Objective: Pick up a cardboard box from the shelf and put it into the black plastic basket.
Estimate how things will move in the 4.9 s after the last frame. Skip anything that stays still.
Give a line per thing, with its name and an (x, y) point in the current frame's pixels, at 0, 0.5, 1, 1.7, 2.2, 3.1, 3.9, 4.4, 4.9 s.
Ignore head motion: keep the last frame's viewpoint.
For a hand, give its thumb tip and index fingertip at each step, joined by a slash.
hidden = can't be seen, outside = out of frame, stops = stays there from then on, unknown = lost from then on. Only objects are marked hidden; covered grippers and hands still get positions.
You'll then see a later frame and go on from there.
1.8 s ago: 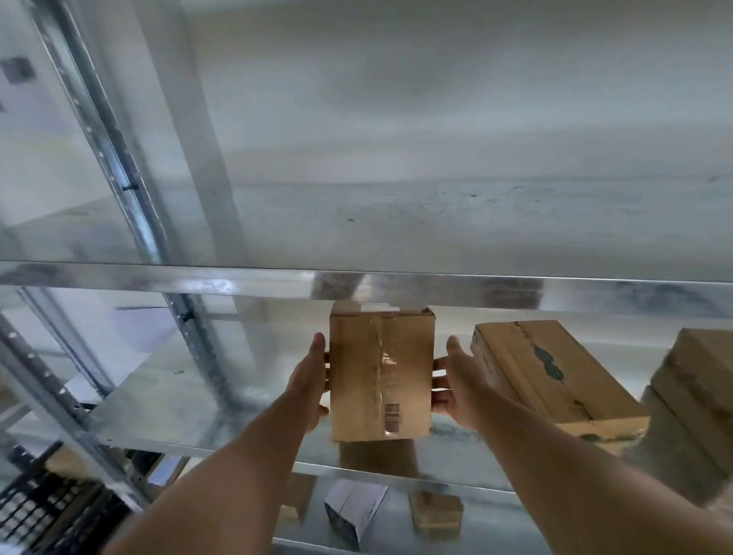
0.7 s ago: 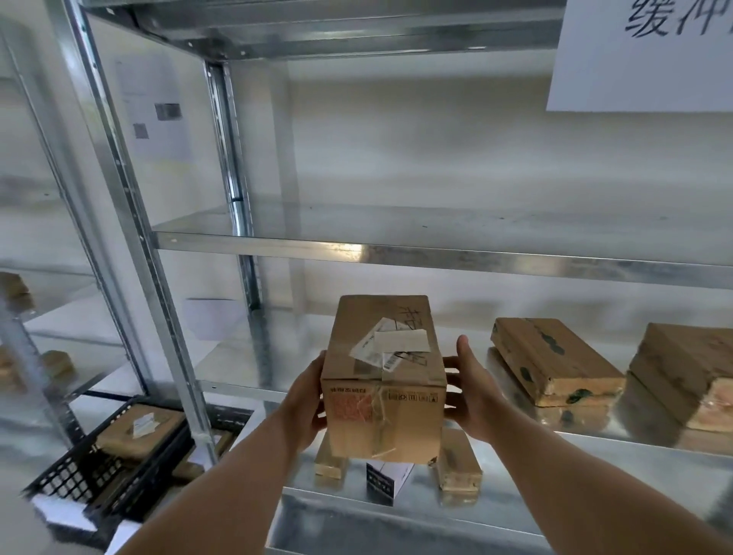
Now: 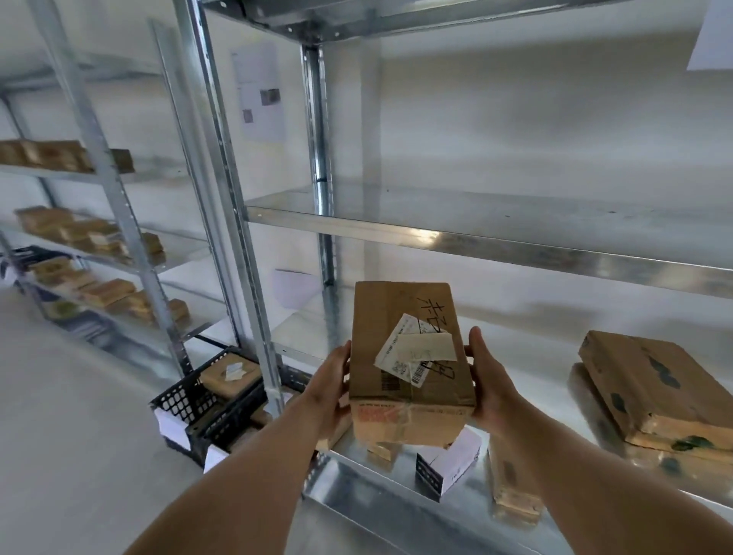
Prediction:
cardboard box with handwriting and taped label: (410, 362) (266, 376) (119, 328) (125, 289) (147, 286) (171, 383) (183, 399) (182, 402) (194, 405)
left hand: (356, 341)/(375, 357) (221, 370)/(241, 387) (80, 325)/(104, 334) (98, 292)/(111, 299) (134, 284)/(140, 290) (163, 373)/(163, 381) (181, 393)/(172, 398) (178, 397)/(180, 396) (195, 393)/(186, 403)
right hand: (473, 331)/(442, 357) (312, 344)/(295, 375) (175, 313)/(170, 336) (158, 287)/(157, 298) (182, 285)/(172, 294) (186, 384)/(179, 386) (194, 390)/(199, 405) (193, 395)/(199, 403) (211, 397)/(215, 409)

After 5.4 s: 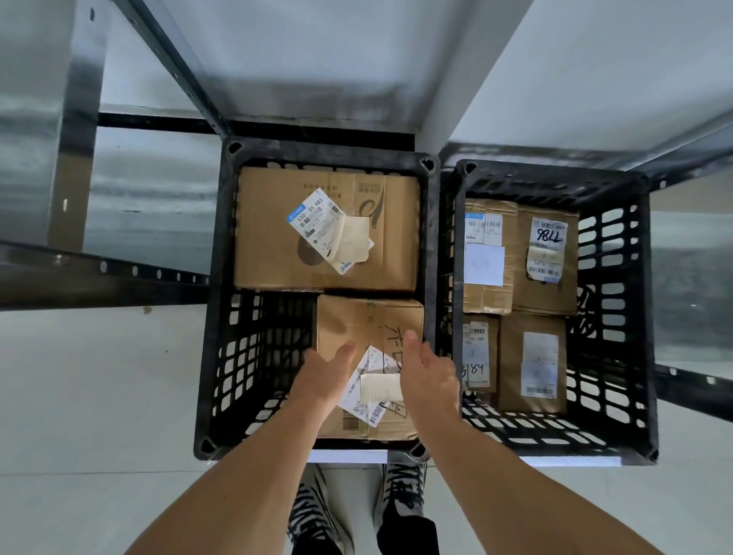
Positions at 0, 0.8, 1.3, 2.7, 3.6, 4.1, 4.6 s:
left hand: (348, 337)/(312, 347) (321, 343)/(300, 335) (335, 344)/(279, 279) unknown
right hand: (415, 328)/(418, 344) (410, 343)/(428, 329) (420, 321)/(441, 284) unknown

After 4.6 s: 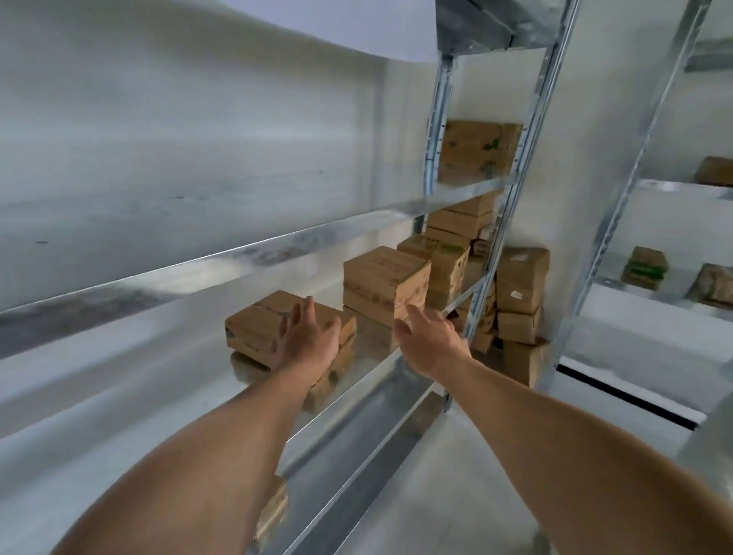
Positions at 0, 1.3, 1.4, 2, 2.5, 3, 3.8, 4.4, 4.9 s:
flat cardboard box with green leaf tape: (286, 327) (296, 346) (293, 346) (313, 325) (327, 327) (309, 333) outside hidden hidden
left hand: (337, 313)/(310, 292) (261, 322)/(273, 332) (258, 321)/(272, 330) (282, 311)/(295, 324) (288, 307)/(307, 327) (291, 323)/(310, 334) outside unknown
right hand: (395, 314)/(402, 309) (324, 298)/(324, 313) (323, 295)/(323, 317) (362, 274)/(356, 305) (369, 268)/(362, 299) (353, 278)/(347, 304) (152, 468)/(164, 541) unknown

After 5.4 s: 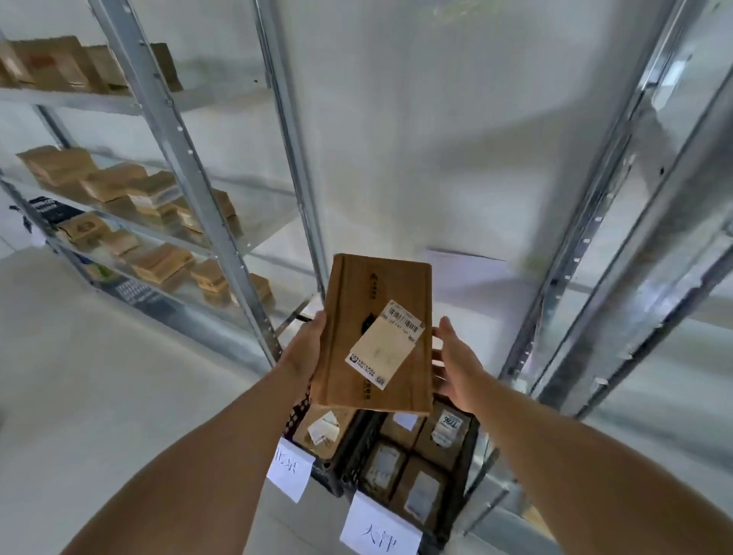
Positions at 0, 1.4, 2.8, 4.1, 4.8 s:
flat cardboard box with green leaf tape: (374, 333) (422, 435) (439, 423) (439, 424) (435, 431)
left hand: (320, 311)/(344, 325) (404, 406)/(397, 413) (423, 396)/(423, 409) (425, 400)/(424, 409) (415, 371)/(410, 365)
right hand: (442, 319)/(416, 339) (452, 434)/(439, 446) (466, 430)/(453, 435) (458, 424)/(457, 431) (431, 380)/(439, 395)

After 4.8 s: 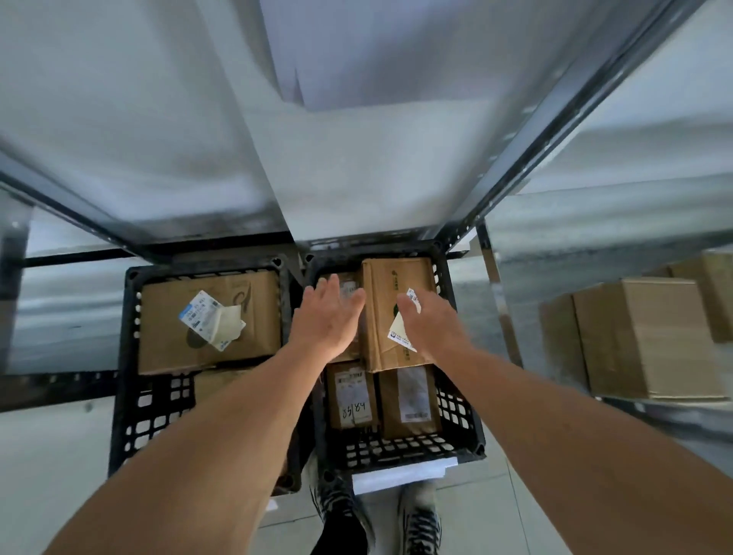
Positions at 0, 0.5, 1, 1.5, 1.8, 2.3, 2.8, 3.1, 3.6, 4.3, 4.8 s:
left hand: (357, 286)/(331, 271) (298, 470)/(140, 281) unknown
right hand: (397, 288)/(407, 292) (438, 404)/(478, 225) unknown

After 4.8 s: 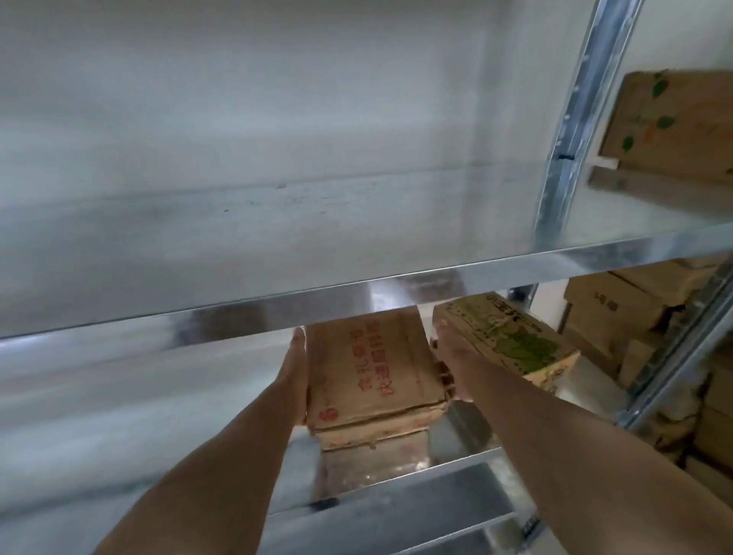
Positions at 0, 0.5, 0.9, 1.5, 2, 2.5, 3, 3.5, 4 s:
square cardboard box with red print: (372, 374) (383, 394) (368, 378) (375, 384) (268, 451) outside hidden hidden hidden
left hand: (301, 335)/(338, 369) (277, 365)/(325, 387) (266, 354)/(321, 385) (266, 385)/(325, 404) (83, 519)/(192, 496) unknown
right hand: (435, 317)/(429, 340) (483, 328)/(457, 377) (499, 321)/(458, 369) (502, 329)/(459, 363) (374, 373)/(335, 406) outside unknown

